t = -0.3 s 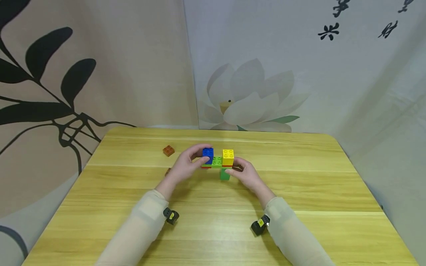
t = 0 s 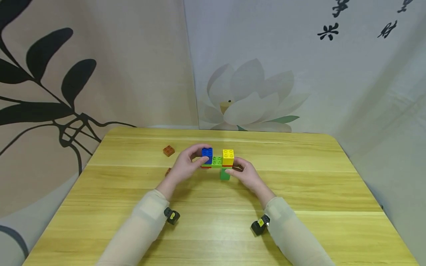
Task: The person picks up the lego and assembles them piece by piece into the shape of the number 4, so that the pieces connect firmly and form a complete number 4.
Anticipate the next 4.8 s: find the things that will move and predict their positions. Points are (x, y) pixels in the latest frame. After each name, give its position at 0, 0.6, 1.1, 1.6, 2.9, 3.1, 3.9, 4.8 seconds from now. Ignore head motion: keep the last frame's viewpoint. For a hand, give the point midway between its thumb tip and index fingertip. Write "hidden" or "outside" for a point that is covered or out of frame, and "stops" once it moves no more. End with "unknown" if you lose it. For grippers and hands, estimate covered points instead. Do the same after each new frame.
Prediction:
brown lego brick: (168, 172) (168, 172) (168, 172) (168, 172) (168, 172) (168, 172) (171, 174) (179, 158)
left hand: (206, 152) (206, 154) (205, 154) (200, 152) (170, 158) (169, 162) (169, 173) (177, 159)

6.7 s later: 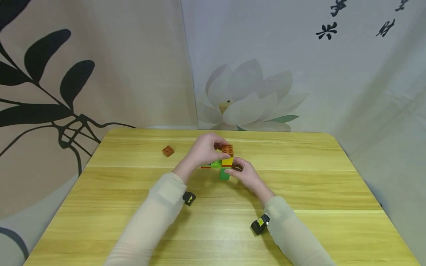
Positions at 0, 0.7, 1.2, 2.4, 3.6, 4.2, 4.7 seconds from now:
left hand: (226, 151) (226, 152) (226, 152) (176, 138) (163, 148) (165, 150) (167, 152)

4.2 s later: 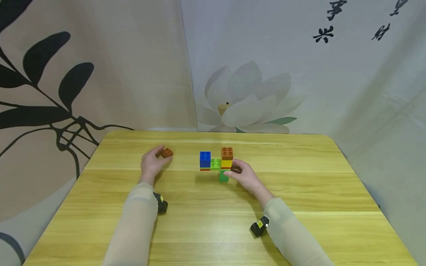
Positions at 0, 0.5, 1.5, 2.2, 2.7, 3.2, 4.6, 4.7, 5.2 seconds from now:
brown lego brick: (167, 153) (169, 154) (197, 147) (205, 152) (205, 152) (205, 152) (205, 153) (205, 152) (207, 149)
left hand: (164, 152) (166, 154) (193, 146) (202, 152) (203, 151) (204, 151) (197, 157) stops

